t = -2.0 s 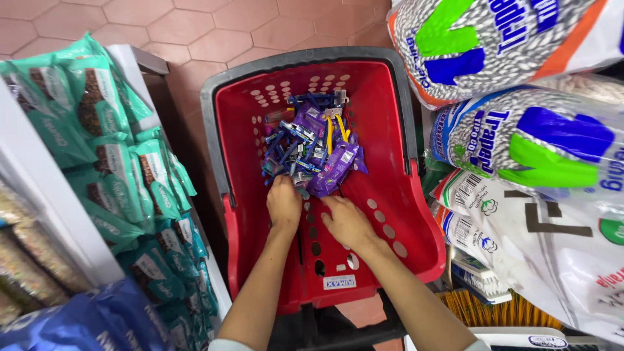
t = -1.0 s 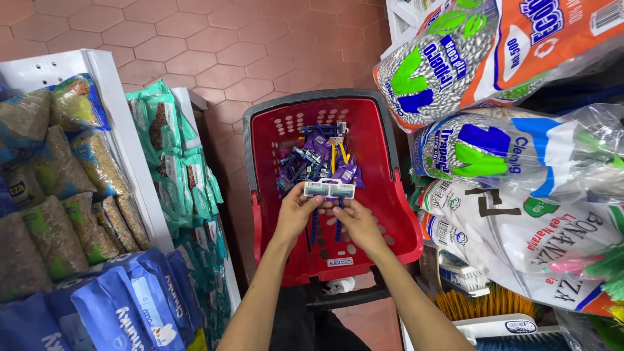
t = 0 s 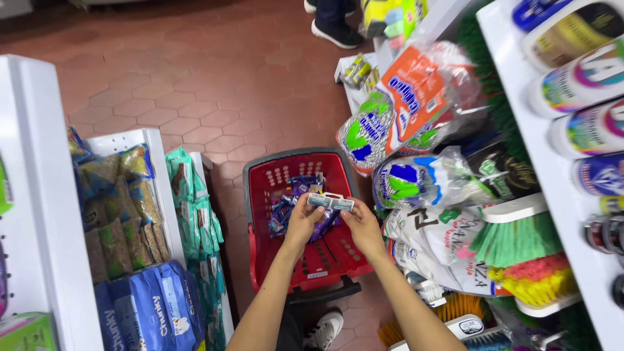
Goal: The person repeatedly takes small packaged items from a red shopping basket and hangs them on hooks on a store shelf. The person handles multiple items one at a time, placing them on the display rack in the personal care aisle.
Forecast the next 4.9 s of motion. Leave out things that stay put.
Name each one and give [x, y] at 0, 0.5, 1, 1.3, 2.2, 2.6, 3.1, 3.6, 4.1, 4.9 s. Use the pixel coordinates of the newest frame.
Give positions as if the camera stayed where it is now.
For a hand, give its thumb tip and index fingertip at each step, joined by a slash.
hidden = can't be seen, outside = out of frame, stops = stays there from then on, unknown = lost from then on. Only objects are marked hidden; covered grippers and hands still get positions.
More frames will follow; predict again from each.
blue twin razor pack with white holder: [330, 206] [363, 205] [439, 227] [597, 279] hidden hidden hidden hidden hidden hidden
left hand: [323, 209]/[319, 194] [354, 201]/[350, 188] [427, 221]/[415, 193] [602, 273]/[574, 229] unknown
right hand: [341, 212]/[346, 196] [379, 212]/[381, 197] [471, 241]/[468, 213] outside unknown

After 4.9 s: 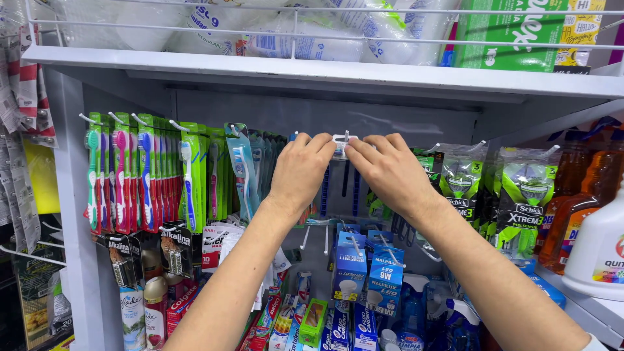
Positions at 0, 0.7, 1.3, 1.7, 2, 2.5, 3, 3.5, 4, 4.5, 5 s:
blue twin razor pack with white holder: [340, 156] [348, 161] [343, 160] [343, 161] [341, 161] [341, 163] [342, 162] [342, 164] [335, 168] stops
left hand: [322, 153]/[332, 148] [328, 175]/[343, 159] [330, 175]/[338, 165] [331, 175]/[335, 168] [331, 177]/[334, 170] [330, 180]/[332, 172] [330, 177]/[332, 174] [339, 186]/[338, 180] [330, 213]/[333, 206] [321, 227]/[328, 214] [324, 250]/[327, 238]
right hand: [363, 158]/[349, 148] [361, 171]/[349, 162] [356, 172]/[342, 160] [354, 173]/[341, 163] [356, 177]/[343, 164] [357, 182]/[343, 171] [358, 184]/[345, 177] [350, 183]/[346, 179] [365, 210]/[349, 197] [378, 235]/[358, 214] [396, 264]/[378, 247]

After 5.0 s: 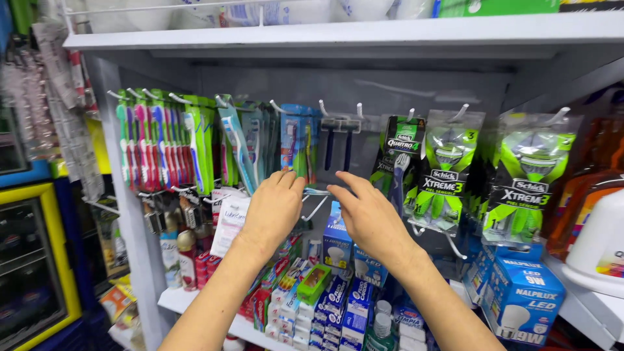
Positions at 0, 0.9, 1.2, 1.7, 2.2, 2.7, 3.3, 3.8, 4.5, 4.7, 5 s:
left hand: [297, 194]/[299, 184] [247, 248]/[251, 241] [238, 276]/[239, 269] [200, 338]/[203, 326] outside outside outside outside outside outside outside
right hand: [345, 205]/[332, 189] [330, 244]/[306, 231] [309, 261]/[288, 252] [271, 309]/[250, 304] [249, 348]/[228, 343] outside outside outside outside outside outside

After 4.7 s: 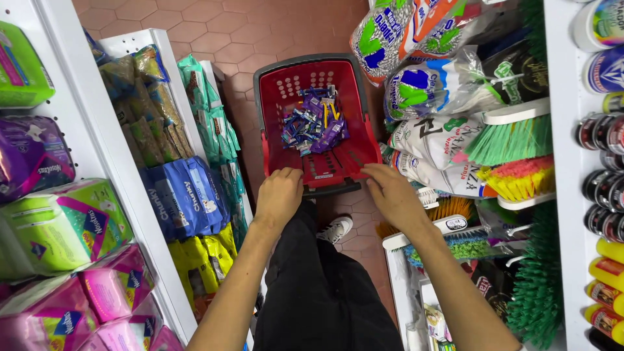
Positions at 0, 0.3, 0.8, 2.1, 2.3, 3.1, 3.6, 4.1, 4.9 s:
left hand: [299, 182]/[301, 175] [300, 183]/[301, 177] [306, 181]/[306, 172] [301, 168]/[300, 158] [302, 168]/[301, 160] [304, 160]/[304, 154] [306, 163]/[305, 158] [307, 164]/[306, 162] [306, 152]/[306, 150]
right hand: [370, 180]/[360, 171] [359, 181]/[352, 172] [347, 177]/[339, 169] [325, 165]/[323, 159] [321, 165]/[320, 160] [319, 151]/[318, 145] [317, 150]/[315, 142] [309, 136]/[304, 125] [301, 141]/[302, 139]

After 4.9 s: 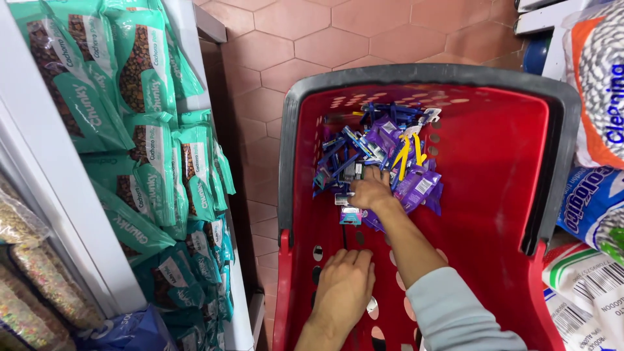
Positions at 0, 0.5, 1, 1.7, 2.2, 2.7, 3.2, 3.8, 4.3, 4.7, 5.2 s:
green and black Schick Quattro razor pack: hidden hidden hidden [394, 215] [450, 283] outside outside hidden hidden hidden hidden
left hand: [369, 266]/[369, 257] [368, 271]/[368, 261] [367, 272]/[367, 257] [380, 280]/[367, 243] outside/[418, 336] outside outside unknown
right hand: [350, 201]/[351, 190] [346, 209]/[353, 189] [352, 200]/[361, 181] [401, 223]/[404, 206] [481, 284]/[468, 286] outside outside unknown

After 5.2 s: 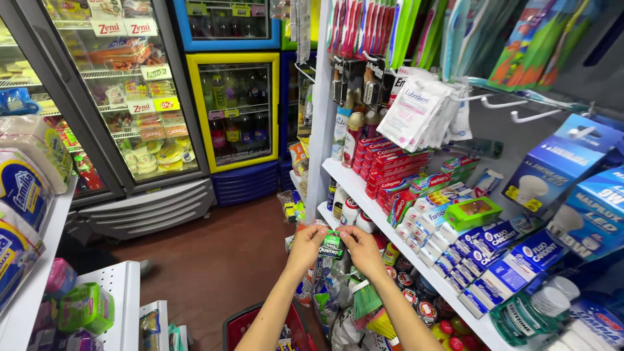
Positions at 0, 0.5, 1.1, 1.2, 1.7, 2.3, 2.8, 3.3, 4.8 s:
green and black Schick Quattro razor pack: [331, 252] [359, 233] [409, 210] [415, 203] [468, 188] [586, 183] outside outside outside
left hand: [324, 231]/[331, 233] [362, 215]/[367, 214] [415, 184]/[417, 184] [422, 178]/[424, 178] [483, 154]/[487, 153] [622, 135]/outside outside outside outside
right hand: [342, 232]/[336, 229] [375, 218]/[368, 217] [423, 190]/[416, 185] [432, 183]/[423, 179] [495, 175]/[501, 158] outside outside outside outside

